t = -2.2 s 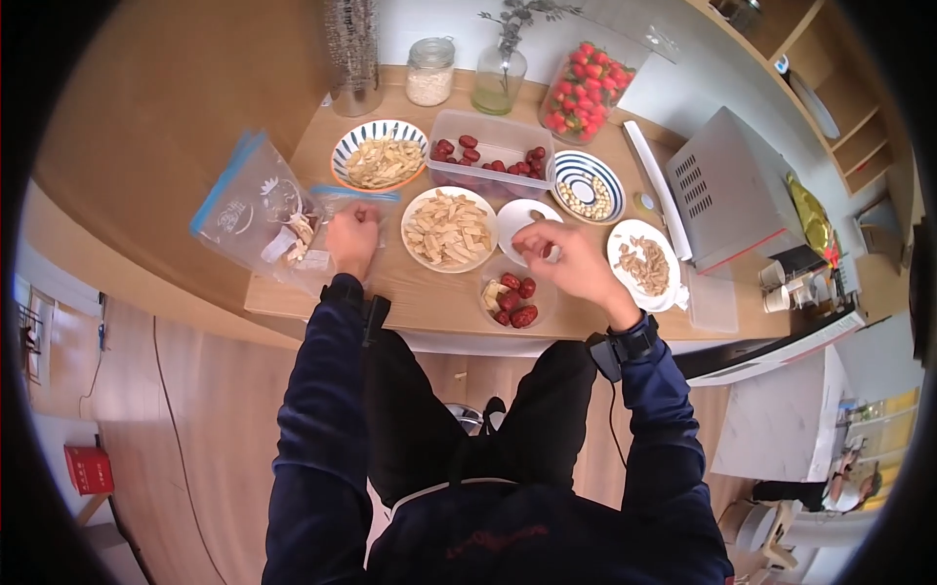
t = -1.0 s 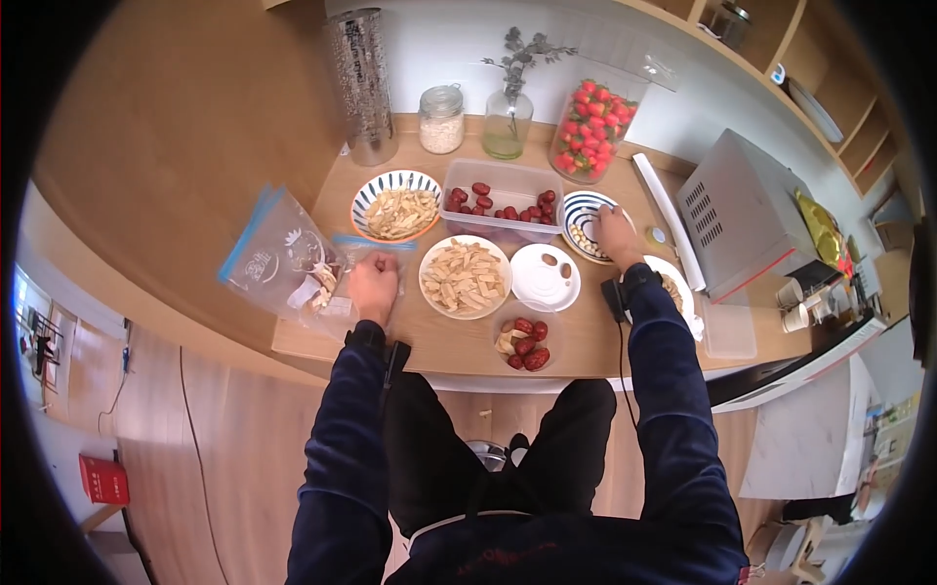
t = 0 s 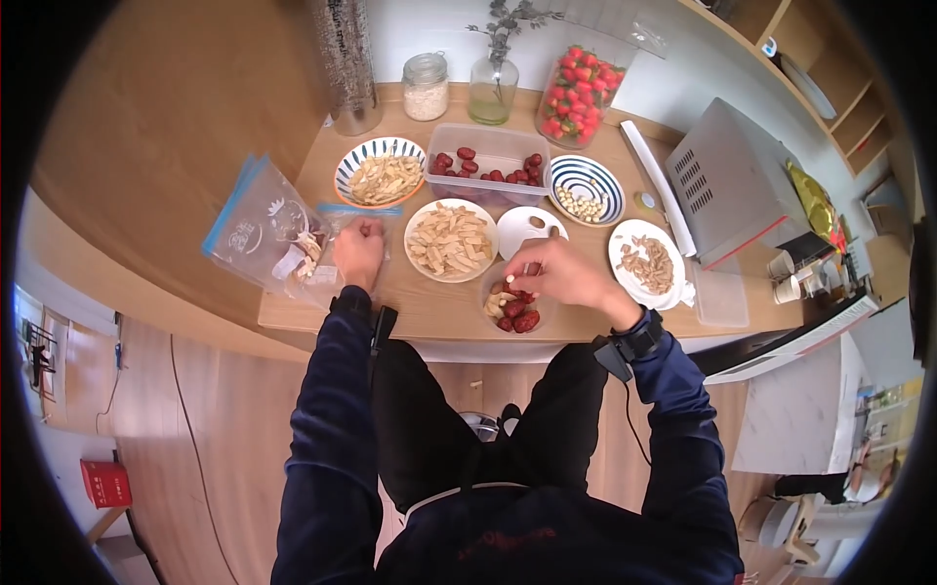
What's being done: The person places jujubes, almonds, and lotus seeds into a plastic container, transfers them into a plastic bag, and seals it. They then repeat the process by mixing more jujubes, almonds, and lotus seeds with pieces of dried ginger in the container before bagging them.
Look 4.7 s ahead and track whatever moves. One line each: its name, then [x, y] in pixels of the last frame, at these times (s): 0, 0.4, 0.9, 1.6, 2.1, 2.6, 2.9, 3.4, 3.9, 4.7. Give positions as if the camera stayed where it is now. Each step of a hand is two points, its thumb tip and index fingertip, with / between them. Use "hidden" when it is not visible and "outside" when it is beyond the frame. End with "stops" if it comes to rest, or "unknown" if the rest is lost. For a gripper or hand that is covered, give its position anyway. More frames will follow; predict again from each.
small round clear plastic container: [514, 303] [514, 303] [514, 303] [514, 303] [519, 303] [535, 295] [536, 301] [534, 298] [535, 298] [550, 301]
clear zip bag with blue seal: [354, 241] [354, 241] [354, 241] [354, 241] [354, 241] [354, 241] [362, 267] [351, 264] [339, 230] [465, 283]
pinch of tan dried pieces: hidden hidden [645, 251] [518, 256] [510, 291] hidden hidden hidden hidden hidden
left hand: [377, 224]/[374, 228] [377, 223]/[373, 225] [375, 224]/[372, 225] [377, 224]/[374, 227] [370, 227]/[367, 220] [391, 246]/[385, 229] [387, 263]/[387, 239] [354, 235]/[353, 219] [336, 190]/[323, 178] [413, 303]/[408, 290]
right hand: [518, 284]/[509, 276] [600, 260]/[601, 242] [646, 253]/[657, 252] [525, 255]/[533, 253] [549, 288]/[551, 296] [565, 288]/[557, 296] [564, 283]/[560, 301] [561, 285]/[558, 298] [562, 286]/[559, 300] [578, 283]/[573, 289]

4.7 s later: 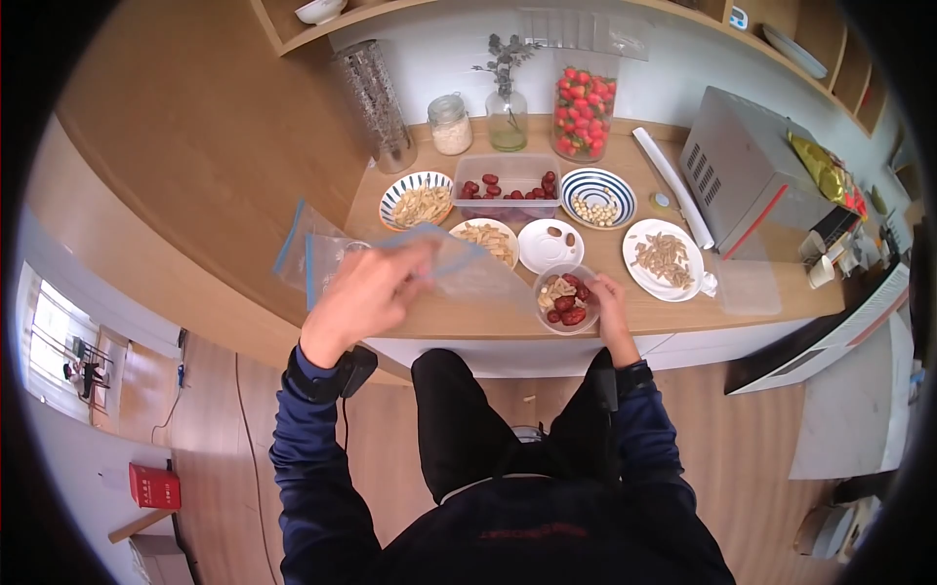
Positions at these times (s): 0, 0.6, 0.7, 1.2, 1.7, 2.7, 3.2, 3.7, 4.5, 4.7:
small round clear plastic container: [565, 298] [584, 313] [585, 312] [588, 294] [560, 298] [530, 290] stops
clear zip bag with blue seal: [466, 273] [531, 366] [540, 367] [541, 336] [530, 344] [427, 327] [517, 358] [564, 361] [540, 403] [539, 408]
left hand: [422, 287]/[416, 275] [522, 374]/[524, 365] [528, 374]/[530, 365] [545, 364]/[539, 356] [542, 346]/[549, 340] [441, 366]/[435, 353] [472, 333]/[460, 312] [541, 362]/[535, 360] [529, 396]/[524, 391] [523, 404]/[518, 400]
right hand: [590, 281]/[586, 287] [628, 269]/[619, 275] [625, 272]/[623, 278] [581, 304]/[618, 274] [547, 358]/[600, 305] [515, 323]/[526, 278] [565, 354]/[572, 344] [594, 372]/[611, 334] [545, 399]/[551, 391] [540, 405]/[546, 395]

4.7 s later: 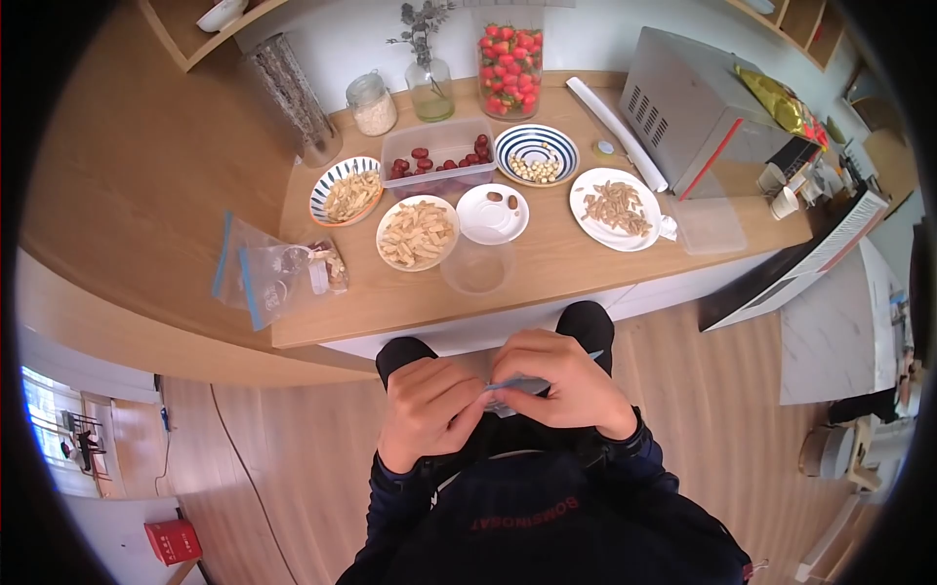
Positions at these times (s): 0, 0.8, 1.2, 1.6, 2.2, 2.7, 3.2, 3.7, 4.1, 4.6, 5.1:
clear zip bag with blue seal: [504, 393] [501, 412] [505, 424] [513, 435] [536, 428] [508, 404] [499, 375] [464, 358] [442, 338] [405, 384] [279, 304]
left hand: [485, 394]/[477, 391] [494, 405]/[489, 402] [496, 413]/[489, 413] [493, 425]/[484, 424] [517, 412]/[507, 412] [499, 399]/[492, 397] [494, 376]/[488, 369] [447, 362]/[432, 349] [398, 367]/[382, 361] [394, 370]/[376, 362] [263, 249]/[275, 262]
right hand: [504, 393]/[507, 382] [512, 403]/[513, 396] [518, 411]/[514, 403] [517, 421]/[517, 412] [544, 414]/[551, 403] [525, 397]/[529, 391] [521, 367]/[520, 358] [505, 334]/[504, 320] [518, 322]/[529, 308] [442, 354]/[472, 331] [543, 182]/[554, 211]

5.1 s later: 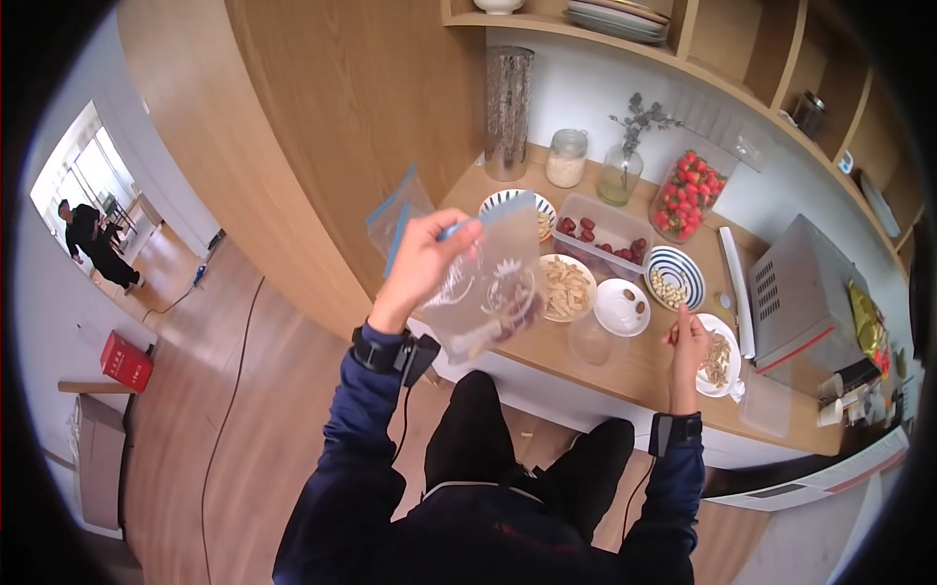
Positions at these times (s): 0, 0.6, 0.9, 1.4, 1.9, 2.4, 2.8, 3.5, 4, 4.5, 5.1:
clear zip bag with blue seal: [486, 281] [439, 253] [445, 245] [442, 231] stops
left hand: [477, 226]/[474, 242] [410, 234]/[400, 234] [439, 209]/[429, 208] [424, 201]/[433, 178] [479, 235]/[482, 225] [512, 242]/[509, 261] [517, 246]/[513, 266] stops
right hand: [682, 307]/[676, 333] [660, 311]/[654, 334] [661, 313]/[653, 334] [661, 312]/[653, 334] [667, 305]/[657, 327] [667, 296]/[660, 316] stops

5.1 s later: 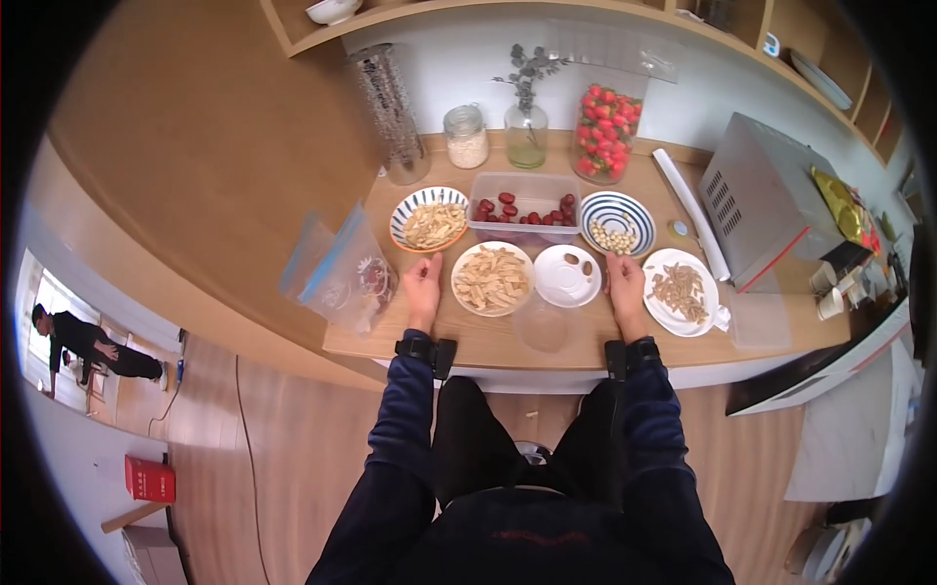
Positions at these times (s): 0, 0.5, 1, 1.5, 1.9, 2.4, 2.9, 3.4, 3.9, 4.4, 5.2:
clear zip bag with blue seal: [351, 273] [351, 273] [351, 273] [351, 273] [351, 273] [351, 273] [351, 273] [351, 273] [351, 273] [343, 277] [419, 313]
left hand: [435, 255]/[436, 275] [435, 254]/[437, 274] [437, 256]/[434, 280] [440, 256]/[430, 283] [441, 257]/[431, 282] [441, 257]/[432, 282] [440, 256]/[431, 282] [440, 256]/[430, 283] [434, 256]/[429, 281] [350, 254]/[342, 240] [423, 290]/[418, 303]
right hand: [610, 254]/[610, 273] [610, 253]/[610, 270] [607, 255]/[611, 277] [604, 256]/[612, 281] [605, 256]/[612, 281] [605, 256]/[612, 281] [605, 256]/[613, 281] [606, 256]/[612, 281] [605, 256]/[611, 280] [605, 255]/[611, 280] [522, 281]/[528, 300]

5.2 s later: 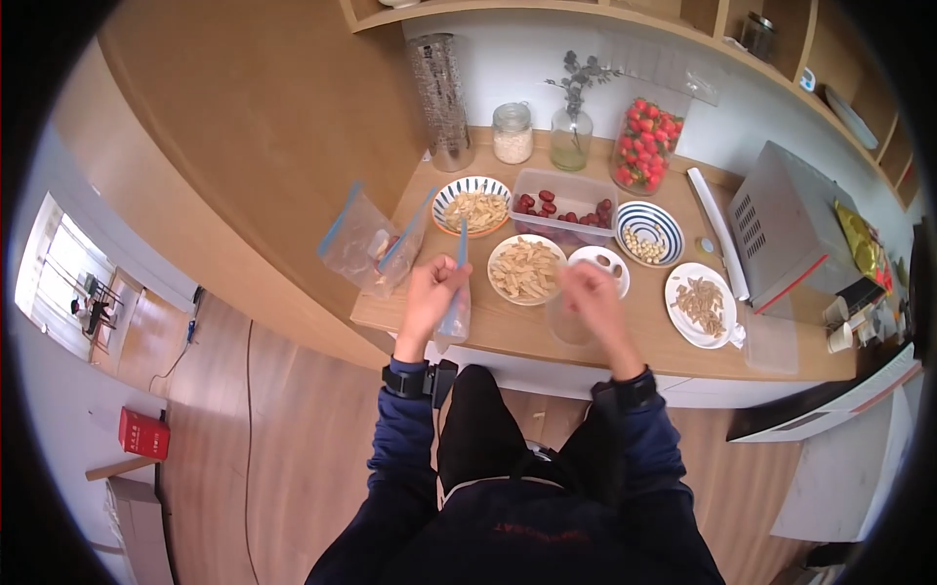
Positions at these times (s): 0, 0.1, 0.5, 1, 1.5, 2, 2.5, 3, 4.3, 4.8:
clear zip bag with blue seal: [455, 292] [464, 297] [482, 308] [488, 314] [496, 306] [497, 314] [491, 321] [504, 332] [545, 299] [589, 302]
left hand: [466, 268]/[460, 281] [474, 275]/[471, 288] [487, 292]/[492, 310] [498, 315]/[498, 327] [449, 297]/[446, 310] [469, 302]/[469, 309] [458, 333]/[452, 306] [474, 344]/[473, 325] [522, 256]/[524, 249] [618, 262]/[617, 255]
right hand: [562, 271]/[564, 290] [514, 287]/[517, 300] [494, 301]/[495, 319] [508, 318]/[514, 322] [537, 306]/[548, 292] [497, 322]/[510, 289] [475, 303]/[478, 291] [467, 297]/[464, 290] [606, 299]/[602, 289] [624, 307]/[618, 300]

